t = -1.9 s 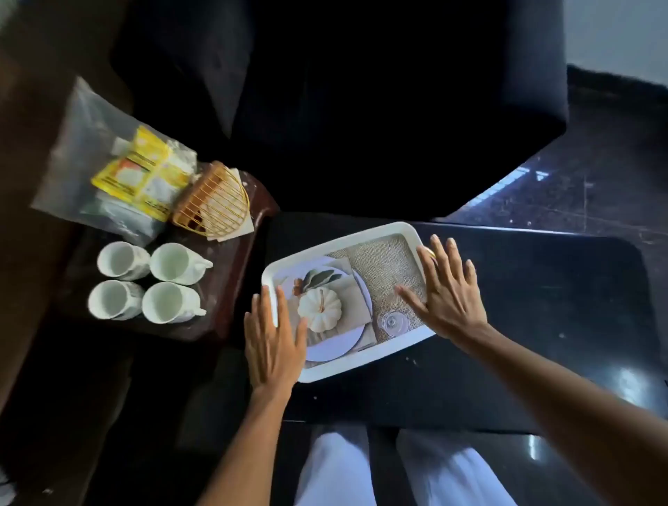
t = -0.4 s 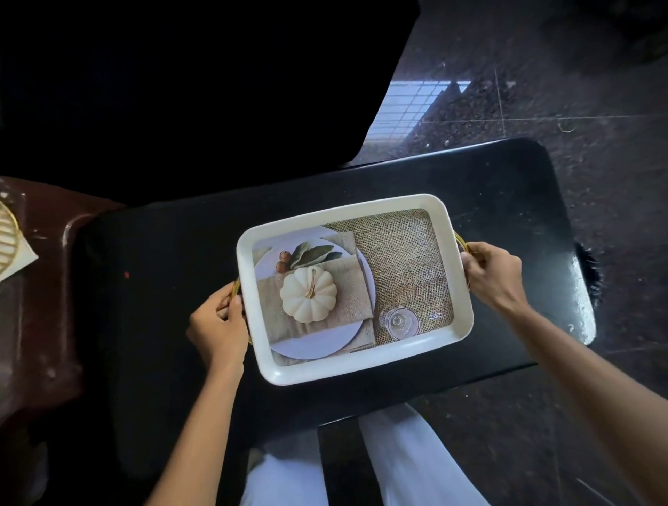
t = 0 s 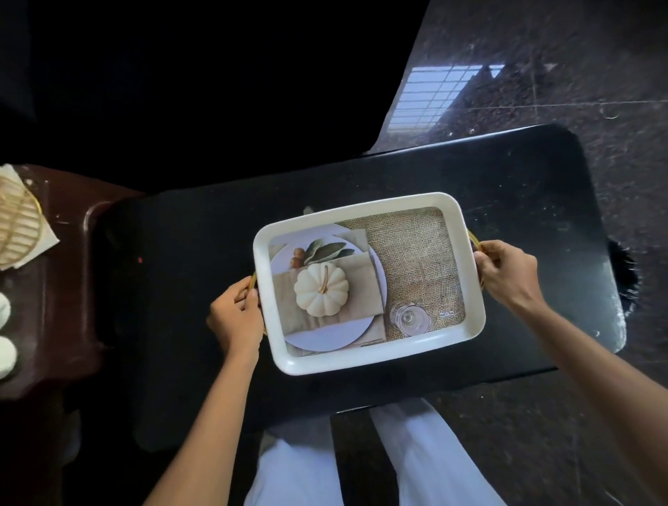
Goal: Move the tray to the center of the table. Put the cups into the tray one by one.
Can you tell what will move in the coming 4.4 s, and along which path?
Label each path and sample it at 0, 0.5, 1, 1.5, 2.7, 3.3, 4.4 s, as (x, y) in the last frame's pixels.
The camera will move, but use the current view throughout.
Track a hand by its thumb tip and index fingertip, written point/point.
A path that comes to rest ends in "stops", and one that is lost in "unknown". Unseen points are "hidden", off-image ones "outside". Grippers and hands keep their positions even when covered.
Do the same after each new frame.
white printed tray with gold handles: (368, 283) (373, 276) (380, 266) stops
plain white cup: (4, 357) (4, 357) (4, 357) (4, 357) (60, 375) (297, 342) (294, 340)
left hand: (250, 293)/(248, 277) (247, 295)/(246, 278) (148, 357)/(120, 335) outside outside (261, 351)/(265, 332) (254, 344)/(258, 327)
right hand: (479, 252)/(474, 251) (472, 252)/(469, 248) (368, 278)/(382, 240) (22, 399)/(26, 334) (77, 383)/(73, 377) (322, 350)/(320, 340) (332, 344)/(321, 326)

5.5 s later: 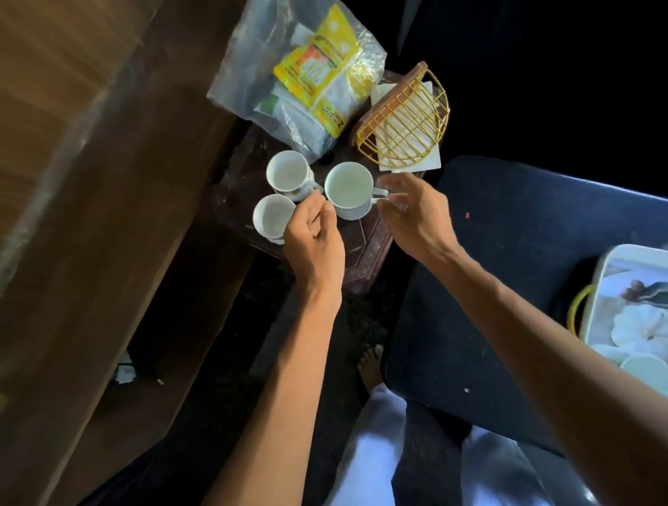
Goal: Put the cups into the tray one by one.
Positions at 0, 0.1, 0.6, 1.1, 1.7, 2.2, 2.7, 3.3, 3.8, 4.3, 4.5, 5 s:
plain white cup: (350, 189) (348, 188) (375, 207) (529, 287) outside (659, 325) (646, 326) stops
small white patterned cup: (273, 218) (273, 218) (273, 218) (273, 218) (273, 218) (273, 218) (273, 218) (273, 218) (273, 218) (273, 218) (281, 218) (290, 222)
left hand: (327, 205)/(321, 190) (328, 201)/(322, 189) (343, 216)/(339, 202) (492, 275)/(508, 269) outside (643, 313)/(637, 312) (633, 315)/(627, 311) (594, 301)/(582, 299) (344, 279)/(359, 268) (219, 218)/(231, 210) (231, 212)/(245, 204) (240, 222)/(262, 217)
right hand: (385, 198)/(381, 178) (380, 196)/(375, 183) (413, 213)/(410, 209) (558, 302)/(562, 301) outside outside outside outside (526, 302)/(524, 288) (328, 239)/(324, 229) (299, 230)/(302, 221) (311, 233)/(312, 230)

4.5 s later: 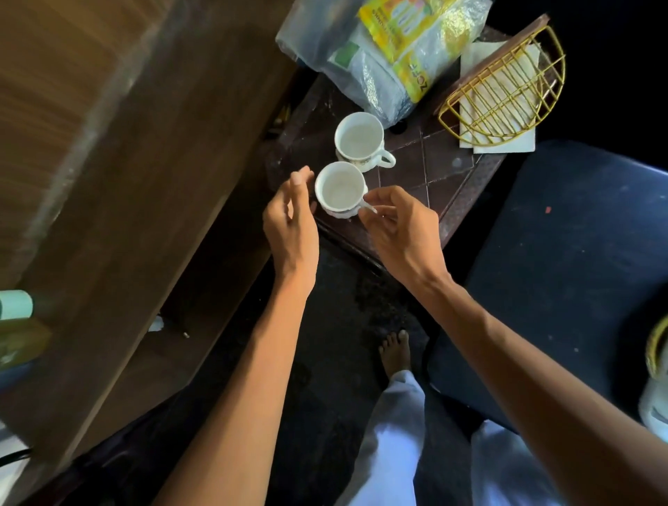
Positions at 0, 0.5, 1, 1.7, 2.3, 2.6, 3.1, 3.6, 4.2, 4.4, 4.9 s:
small white patterned cup: (341, 190) (352, 195) (458, 260) outside outside outside outside stops
small white patterned cup: (361, 141) (361, 141) (361, 141) (361, 141) (361, 141) (361, 141) (361, 141) (361, 141) (361, 141) (361, 141) (368, 154)
left hand: (295, 177)/(308, 170) (306, 189)/(327, 186) (422, 257)/(444, 251) outside outside outside outside outside (340, 179)/(334, 160) (327, 149)/(311, 130) (338, 140)/(351, 138)
right hand: (366, 206)/(370, 196) (380, 211)/(381, 208) (499, 284)/(504, 279) outside outside outside outside outside (468, 219)/(472, 205) (393, 188)/(406, 171) (394, 167)/(397, 168)

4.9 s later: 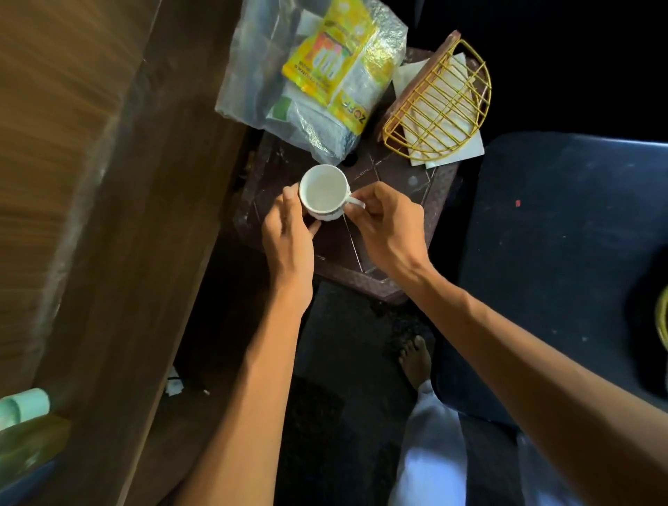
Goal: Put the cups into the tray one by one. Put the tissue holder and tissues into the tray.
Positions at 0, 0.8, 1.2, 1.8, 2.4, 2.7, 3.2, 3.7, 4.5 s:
small white patterned cup: (325, 192) (649, 289) outside outside outside outside stops
gold wire tissue holder with wooden base: (435, 99) (435, 99) (435, 99) (435, 99) (435, 99) (435, 99) (435, 99) (450, 94) (593, 180)
left hand: (287, 192)/(302, 184) (630, 286)/(640, 264) outside outside outside outside (470, 165)/(445, 118) (474, 149)/(460, 60) (618, 195)/(551, 143)
right hand: (349, 201)/(353, 201) outside outside outside outside outside (594, 253)/(626, 206) (474, 220)/(513, 148) outside/(659, 161)

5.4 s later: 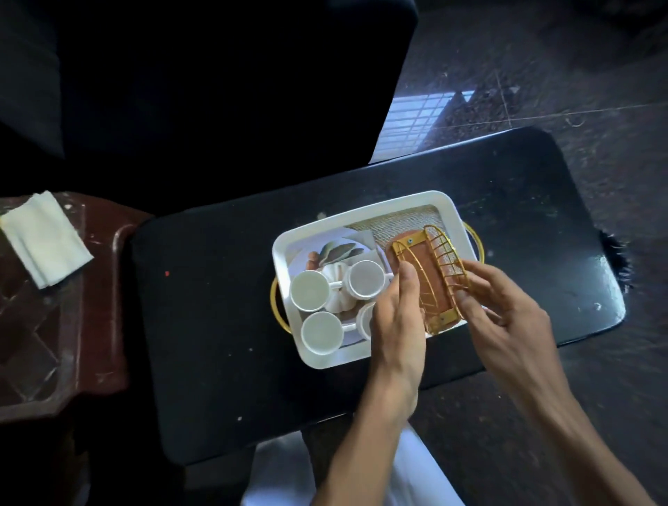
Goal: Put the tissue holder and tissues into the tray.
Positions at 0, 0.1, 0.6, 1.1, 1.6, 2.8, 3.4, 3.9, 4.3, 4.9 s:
white folded tissues: (45, 239) (45, 239) (45, 239) (45, 239) (45, 239) (44, 248) (50, 280) (128, 300) (263, 286) (462, 252)
left hand: (410, 264)/(437, 263) (421, 252)/(443, 255) (428, 245)/(449, 254) (420, 249)/(442, 257) (209, 290)/(197, 269) (54, 306)/(37, 277) (23, 281)/(33, 283) (95, 283)/(104, 277) (221, 267)/(221, 252) (434, 211)/(425, 209)
right hand: (457, 293)/(454, 262) (462, 286)/(462, 256) (455, 286)/(455, 257) (448, 291)/(454, 258) (304, 299)/(315, 256) (75, 259)/(94, 255) (70, 294)/(76, 293) (156, 310)/(159, 309) (303, 292)/(297, 288) (486, 284)/(486, 270)

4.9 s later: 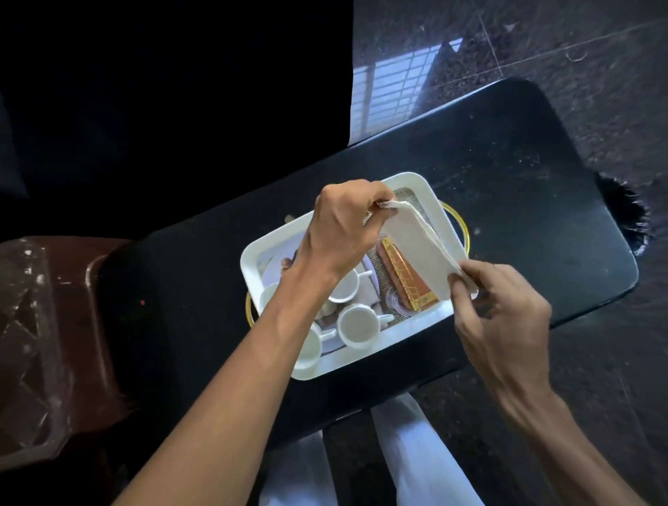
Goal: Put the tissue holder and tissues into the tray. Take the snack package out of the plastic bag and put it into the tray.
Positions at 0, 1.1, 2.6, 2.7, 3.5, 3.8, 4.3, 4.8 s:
white folded tissues: (426, 248) (416, 263) hidden hidden hidden hidden hidden hidden
left hand: (390, 206)/(382, 204) (360, 238)/(371, 220) outside outside outside outside outside unknown
right hand: (459, 280)/(457, 264) (422, 301)/(434, 279) outside outside outside outside outside unknown

